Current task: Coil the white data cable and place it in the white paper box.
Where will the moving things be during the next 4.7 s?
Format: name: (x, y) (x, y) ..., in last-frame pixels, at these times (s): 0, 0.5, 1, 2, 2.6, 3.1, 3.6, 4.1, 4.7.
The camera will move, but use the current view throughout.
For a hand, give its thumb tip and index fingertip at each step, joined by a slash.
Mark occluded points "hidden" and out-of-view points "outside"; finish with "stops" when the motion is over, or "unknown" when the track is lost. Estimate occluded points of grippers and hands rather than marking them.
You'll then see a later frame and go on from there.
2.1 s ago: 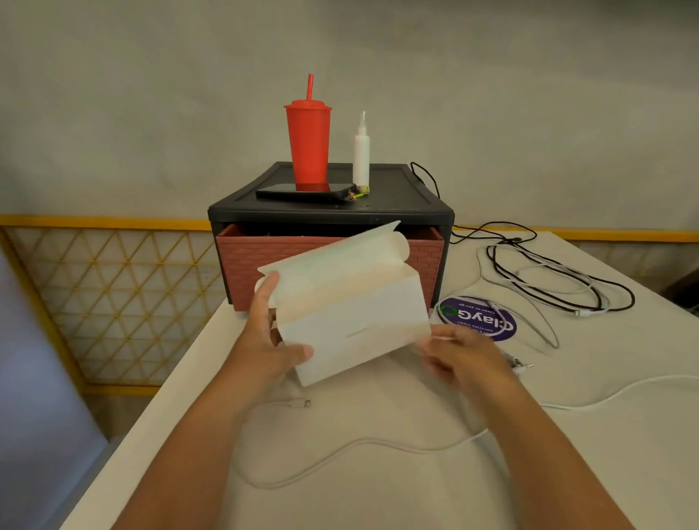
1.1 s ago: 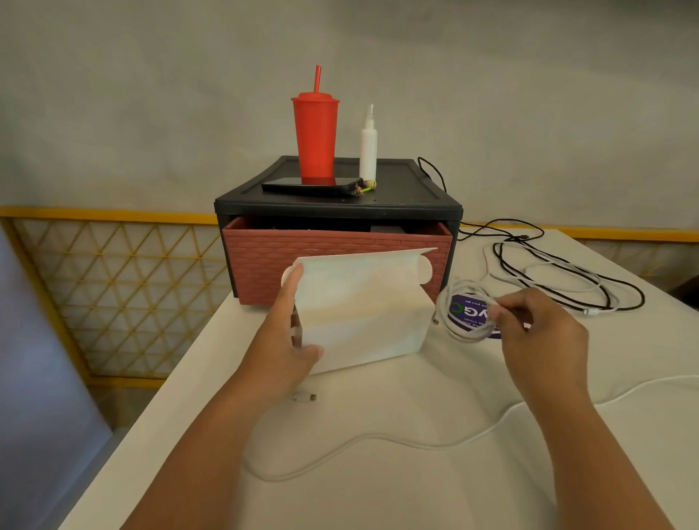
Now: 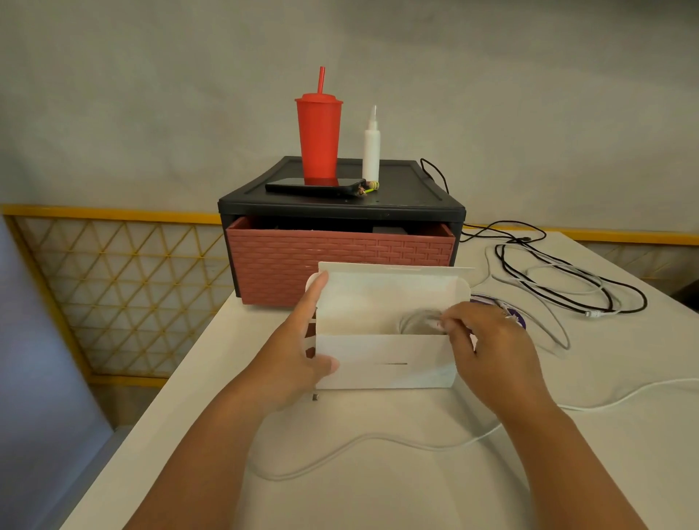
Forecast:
white paper box: (386, 333) (361, 317) (366, 302) stops
white data cable: (441, 447) (441, 447) (441, 447) (372, 429) (375, 328) (386, 319) (338, 356) (383, 349) (380, 370)
left hand: (342, 358)/(328, 271) (319, 336)/(296, 267) (312, 330)/(302, 273) (318, 360)/(323, 370) (342, 304)/(345, 327) (320, 305)/(336, 316) (296, 285)/(311, 287) (370, 329)/(369, 361) (379, 331)/(402, 354)
right hand: (451, 321)/(444, 328) (434, 336)/(424, 305) (393, 357)/(392, 326) (364, 411)/(375, 418) (379, 336)/(366, 335) (381, 337)/(394, 291) (347, 368)/(351, 376) (358, 350)/(365, 364) (383, 322)/(387, 359)

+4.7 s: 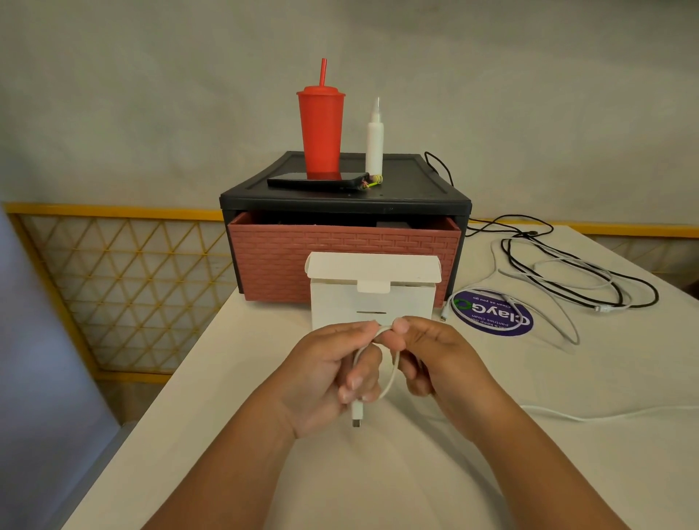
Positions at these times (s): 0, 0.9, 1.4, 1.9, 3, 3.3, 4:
white data cable: (384, 366) (350, 342) (379, 351) (368, 352) (346, 328) (367, 345) (365, 344)
left hand: (383, 326)/(407, 350) (334, 295)/(365, 281) (383, 337)/(399, 356) (362, 307)/(383, 342) (336, 296)/(352, 274) (372, 327)/(388, 330) (353, 305)/(399, 314)
right hand: (387, 317)/(392, 355) (353, 371)/(381, 408) (368, 368)/(382, 386) (377, 327)/(375, 356) (345, 374)/(356, 398) (353, 377)/(363, 397) (383, 325)/(371, 352)

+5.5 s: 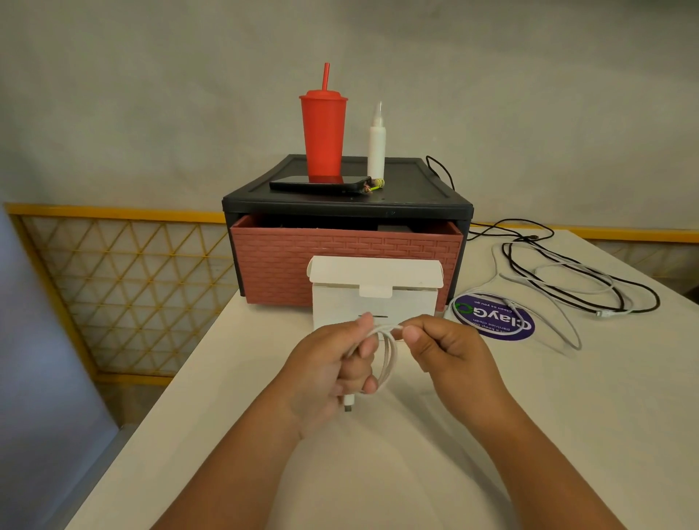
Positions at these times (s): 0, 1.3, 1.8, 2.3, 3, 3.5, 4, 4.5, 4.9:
white data cable: (372, 356) (388, 345) (387, 369) (366, 349) (358, 328) (382, 356) (364, 348) (353, 335) (358, 325)
left hand: (382, 315)/(364, 356) (398, 341)/(391, 377) (383, 326)/(373, 367) (355, 314)/(369, 341) (324, 294)/(322, 322) (366, 309)/(362, 343) (350, 303)/(348, 337) (336, 291)/(323, 334) (327, 285)/(345, 310)
right hand: (398, 325)/(390, 340) (379, 357)/(381, 371) (419, 335)/(405, 338) (390, 342)/(384, 358) (410, 323)/(410, 326) (382, 351)/(359, 339) (388, 381)/(365, 347) (508, 332)/(478, 314) (422, 328)/(410, 308)

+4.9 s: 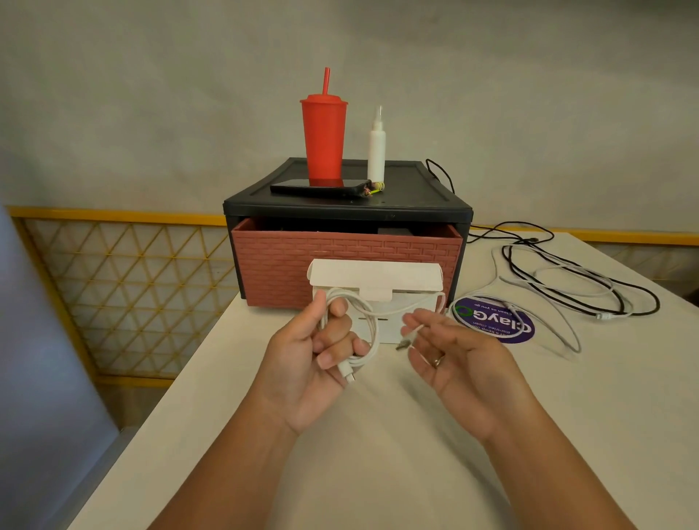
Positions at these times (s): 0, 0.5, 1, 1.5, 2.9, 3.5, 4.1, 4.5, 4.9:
white data cable: (358, 328) (380, 342) (378, 344) (380, 352) (344, 344) (392, 351) (401, 373) (396, 370) (385, 358)
left hand: (327, 288)/(345, 313) (354, 304)/(359, 337) (356, 303)/(355, 343) (369, 320)/(374, 355) (340, 297)/(363, 307) (389, 319)/(380, 374) (405, 342)/(383, 392) (393, 336)/(379, 389) (385, 323)/(383, 377)
right hand: (421, 331)/(409, 311) (407, 335)/(388, 322) (397, 339)/(372, 321) (375, 367)/(376, 354) (377, 442)/(350, 418) (446, 325)/(451, 327) (403, 331)/(402, 336) (394, 334)/(389, 345) (376, 363)/(363, 359)

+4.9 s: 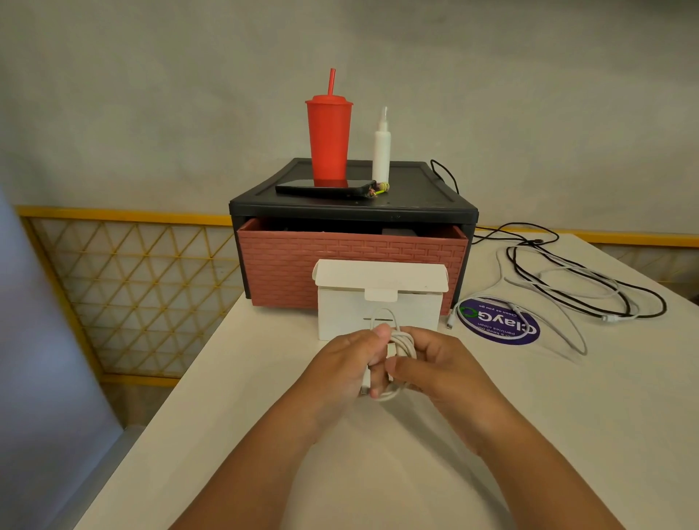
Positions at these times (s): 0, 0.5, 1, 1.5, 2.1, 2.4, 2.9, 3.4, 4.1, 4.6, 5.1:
white paper box: (381, 302) (381, 302) (381, 302) (381, 302) (381, 302) (381, 302) (381, 302) (381, 302) (376, 324) (380, 332) (416, 342)
white data cable: (391, 358) (384, 364) (375, 359) (380, 358) (377, 359) (391, 372) (389, 368) (411, 363) (430, 358) (440, 365) (459, 311)
left hand: (391, 323)/(389, 377) (385, 326)/(389, 334) (366, 318)/(384, 344) (373, 318)/(394, 316) (373, 325)/(388, 348) (387, 351)/(404, 363) (380, 321)/(384, 359) (340, 331)/(342, 319) (330, 303)/(315, 318) (324, 303)/(326, 273) (378, 333)/(372, 280)
right hand: (382, 364)/(369, 359) (389, 366)/(381, 323) (361, 396)/(361, 345) (390, 336)/(386, 331) (407, 341)/(408, 348) (408, 347)/(381, 341) (404, 335)/(380, 336) (420, 335)/(426, 306) (442, 330)/(430, 322) (454, 334)/(441, 337) (481, 292)/(474, 289)

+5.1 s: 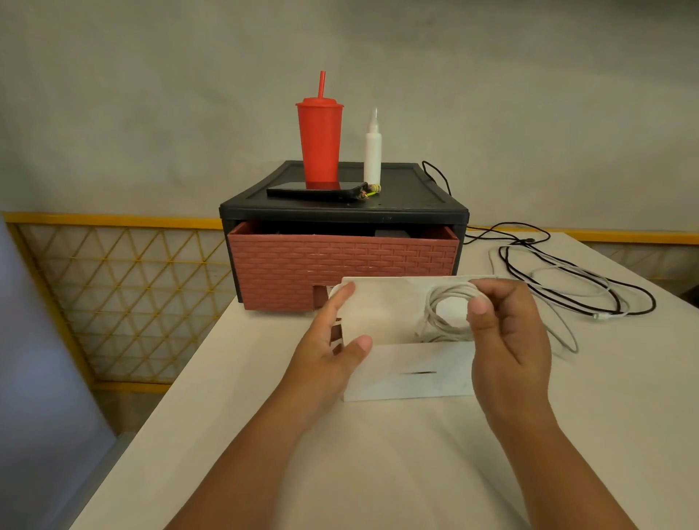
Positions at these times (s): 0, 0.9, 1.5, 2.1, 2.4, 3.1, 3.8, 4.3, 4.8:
white paper box: (406, 344) (440, 346) (396, 343) (384, 350) (384, 352) (385, 352) (385, 355) stops
white data cable: (449, 313) (460, 332) (372, 322) (372, 322) (372, 322) hidden hidden hidden hidden
left hand: (369, 335)/(362, 283) (409, 354)/(391, 286) (346, 325)/(340, 280) (326, 321)/(330, 289) (327, 324)/(323, 294) (327, 326)/(322, 301) (353, 337)/(330, 296) (354, 338)/(333, 302) (359, 343)/(333, 311)
right hand: (471, 293)/(463, 290) (398, 344)/(402, 365) (460, 310)/(465, 281) (432, 327)/(441, 304) (435, 330)/(439, 312) (437, 330)/(446, 301) (401, 343)/(437, 303) (397, 350)/(424, 304) (398, 353)/(420, 313)

